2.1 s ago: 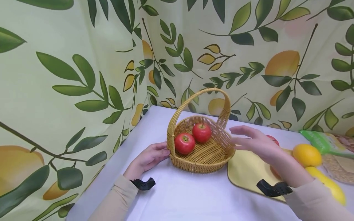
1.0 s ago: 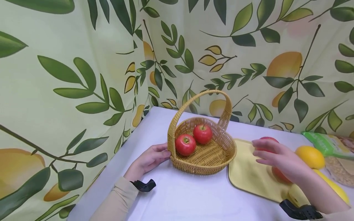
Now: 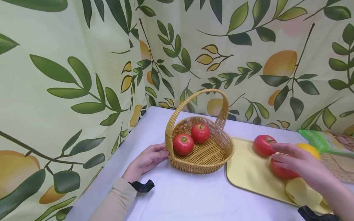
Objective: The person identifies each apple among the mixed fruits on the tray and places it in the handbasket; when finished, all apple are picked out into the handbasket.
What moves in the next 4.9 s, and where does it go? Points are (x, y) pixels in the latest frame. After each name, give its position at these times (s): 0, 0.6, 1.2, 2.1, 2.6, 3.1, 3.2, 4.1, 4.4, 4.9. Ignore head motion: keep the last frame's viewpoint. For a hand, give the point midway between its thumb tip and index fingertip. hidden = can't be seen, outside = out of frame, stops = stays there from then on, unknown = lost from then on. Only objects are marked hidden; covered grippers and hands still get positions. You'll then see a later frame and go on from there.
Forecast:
red apple: (284, 166) (284, 166) (284, 166) (285, 166) (282, 165) (278, 165) (275, 164) (266, 164) stops
right hand: (276, 152) (289, 152) (298, 152) (293, 155) (289, 158) (284, 160) (282, 160) (273, 161) (270, 161) (266, 160)

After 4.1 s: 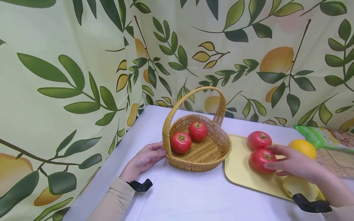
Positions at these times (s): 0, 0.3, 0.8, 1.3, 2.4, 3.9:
red apple: (263, 161) (262, 161) (261, 161) (258, 161) (254, 161) (248, 156)
right hand: (270, 158) (267, 158) (263, 157) (261, 157) (258, 157) (252, 152)

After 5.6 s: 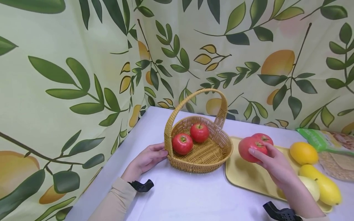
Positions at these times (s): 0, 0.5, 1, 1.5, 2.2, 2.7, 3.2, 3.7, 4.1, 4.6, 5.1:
red apple: (252, 149) (246, 150) (240, 146) (232, 142) (225, 144) (219, 144) (215, 143) (211, 144) (209, 145) (208, 145) (204, 146)
right hand: (258, 146) (252, 145) (243, 142) (235, 138) (229, 140) (220, 140) (215, 140) (211, 140) (210, 141) (209, 139) (204, 142)

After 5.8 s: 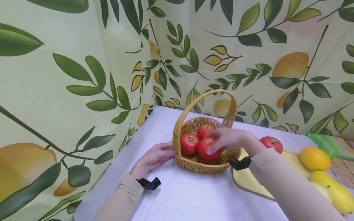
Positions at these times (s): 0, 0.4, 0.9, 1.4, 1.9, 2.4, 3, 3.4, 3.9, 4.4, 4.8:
red apple: (210, 149) (209, 153) (207, 154) stops
right hand: (209, 145) (208, 149) (206, 152) (205, 154) (203, 153) (204, 153) (208, 150) (213, 148) (229, 146) (249, 143) (257, 148)

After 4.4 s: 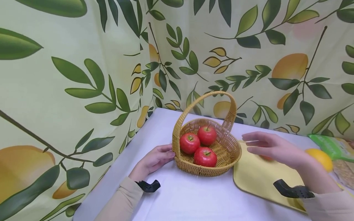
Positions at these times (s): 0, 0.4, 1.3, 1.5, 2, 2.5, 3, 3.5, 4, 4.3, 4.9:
right hand: (249, 144) (257, 150) (278, 146) (281, 145) (285, 145) (284, 146) (282, 147) (281, 148) (276, 148) (274, 148) (269, 150)

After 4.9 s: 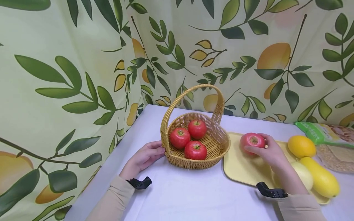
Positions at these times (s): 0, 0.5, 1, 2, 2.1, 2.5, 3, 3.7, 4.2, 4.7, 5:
red apple: (252, 144) (251, 145) (250, 144) (248, 140) (248, 139) (244, 140) (242, 139) (241, 136) (240, 136) (232, 135) (230, 134)
right hand: (257, 141) (258, 142) (257, 140) (255, 136) (254, 135) (251, 136) (249, 136) (249, 131) (248, 132) (238, 131) (236, 130)

